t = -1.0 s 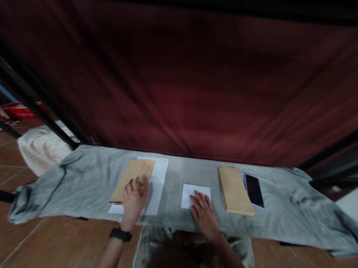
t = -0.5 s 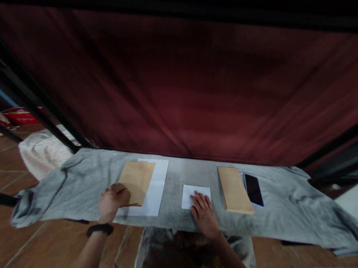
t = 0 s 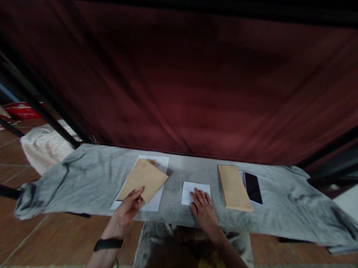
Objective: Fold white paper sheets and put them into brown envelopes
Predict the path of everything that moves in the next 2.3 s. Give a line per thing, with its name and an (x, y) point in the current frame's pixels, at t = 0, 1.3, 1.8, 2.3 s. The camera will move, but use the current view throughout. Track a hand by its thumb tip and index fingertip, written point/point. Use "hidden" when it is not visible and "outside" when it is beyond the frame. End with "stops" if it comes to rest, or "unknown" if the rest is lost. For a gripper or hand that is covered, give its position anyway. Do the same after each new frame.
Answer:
brown envelope: (143, 180) (170, 189) (176, 194) (180, 195)
left hand: (148, 191)/(142, 190) (179, 208)/(176, 205) (185, 212)/(187, 188) (184, 211)/(188, 185)
right hand: (194, 204)/(191, 194) (189, 194)/(186, 195) (195, 196)/(192, 195) unknown

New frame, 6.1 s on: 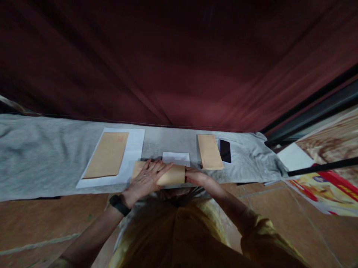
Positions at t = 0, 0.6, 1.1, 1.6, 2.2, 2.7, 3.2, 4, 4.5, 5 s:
brown envelope: (159, 173) (153, 167) (153, 169) (153, 170) (145, 170) (141, 173) (141, 172) (146, 172) (152, 169) (156, 167)
folded white paper sheet: (176, 159) (176, 159) (176, 159) (176, 159) (176, 159) (177, 161) (179, 162) (184, 164) (181, 164) (179, 159)
left hand: (162, 183)/(171, 164) (158, 178)/(167, 158) (158, 183)/(167, 160) (158, 182)/(168, 160) (154, 181)/(157, 158) (148, 184)/(150, 162) (148, 182)/(149, 159) (151, 182)/(154, 160) (158, 181)/(158, 159) (161, 180)/(162, 158)
right hand: (178, 167)/(176, 164) (176, 168)/(174, 167) (176, 169)/(175, 167) (175, 168)/(174, 165) (190, 163)/(190, 159) (183, 163)/(188, 160) unknown

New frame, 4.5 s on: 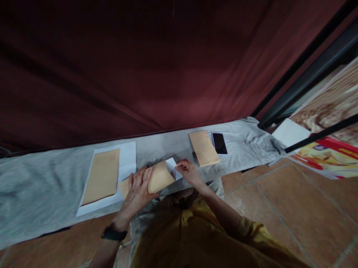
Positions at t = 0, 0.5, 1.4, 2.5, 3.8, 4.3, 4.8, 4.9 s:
brown envelope: (148, 180) (151, 177) hidden (167, 156) stops
left hand: (157, 190)/(151, 168) (160, 188)/(155, 166) (158, 177)/(146, 163) (167, 173)/(166, 166) (169, 176)/(165, 165) (163, 179)/(165, 174) (165, 180)/(168, 174) (170, 184)/(173, 176)

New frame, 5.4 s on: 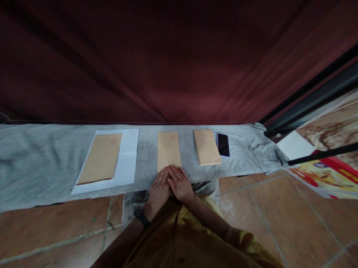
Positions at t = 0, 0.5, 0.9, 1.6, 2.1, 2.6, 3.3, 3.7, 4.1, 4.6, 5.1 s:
left hand: (167, 183)/(170, 172) (167, 183)/(165, 171) (171, 180)/(174, 168) (168, 181)/(163, 169) (162, 172)/(163, 169) (171, 169)/(173, 160) (172, 175)/(175, 162) (171, 176)/(174, 163) (174, 176)/(172, 164) (169, 177)/(163, 164) (173, 175)/(172, 163)
right hand: (169, 181)/(167, 169) (175, 179)/(174, 169) (175, 178)/(174, 168) (178, 177)/(178, 167) (180, 164)/(180, 162) (180, 157)/(181, 156) (173, 171)/(171, 162) (173, 172)/(173, 163) (176, 169)/(175, 161) (181, 169)/(181, 160) (178, 169)/(178, 160)

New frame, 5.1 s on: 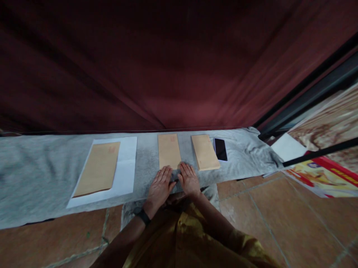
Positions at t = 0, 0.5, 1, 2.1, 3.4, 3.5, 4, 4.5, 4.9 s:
left hand: (173, 182)/(172, 170) (171, 182)/(171, 169) (171, 182)/(171, 169) (171, 182)/(171, 169) (172, 182)/(171, 170) (172, 182)/(171, 170) (172, 181)/(171, 169) (167, 162)/(173, 160) (165, 169)/(165, 168)
right hand: (178, 175)/(178, 166) (172, 178)/(172, 168) (171, 178)/(172, 168) (173, 178)/(172, 168) (182, 170)/(182, 163) (182, 168)/(181, 163) (177, 163)/(178, 165) (173, 166)/(171, 166) (171, 177)/(166, 172)

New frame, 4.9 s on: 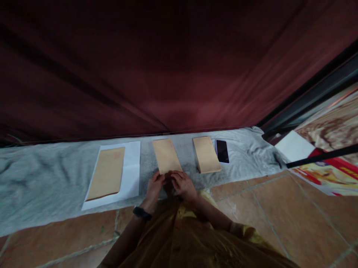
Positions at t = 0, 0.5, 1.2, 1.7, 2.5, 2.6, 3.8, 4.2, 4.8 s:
left hand: (167, 174)/(167, 172) (163, 177)/(161, 168) (171, 189)/(169, 176) (169, 190)/(167, 178) (178, 163)/(175, 154) (176, 160)/(174, 151) (168, 190)/(168, 178) (167, 177)/(168, 167) (169, 171)/(170, 172)
right hand: (173, 181)/(169, 176) (176, 184)/(172, 175) (182, 184)/(178, 174) (172, 181)/(169, 172) (177, 176)/(175, 167) (177, 176)/(175, 167) (181, 171)/(179, 168) (172, 172)/(171, 170) unknown

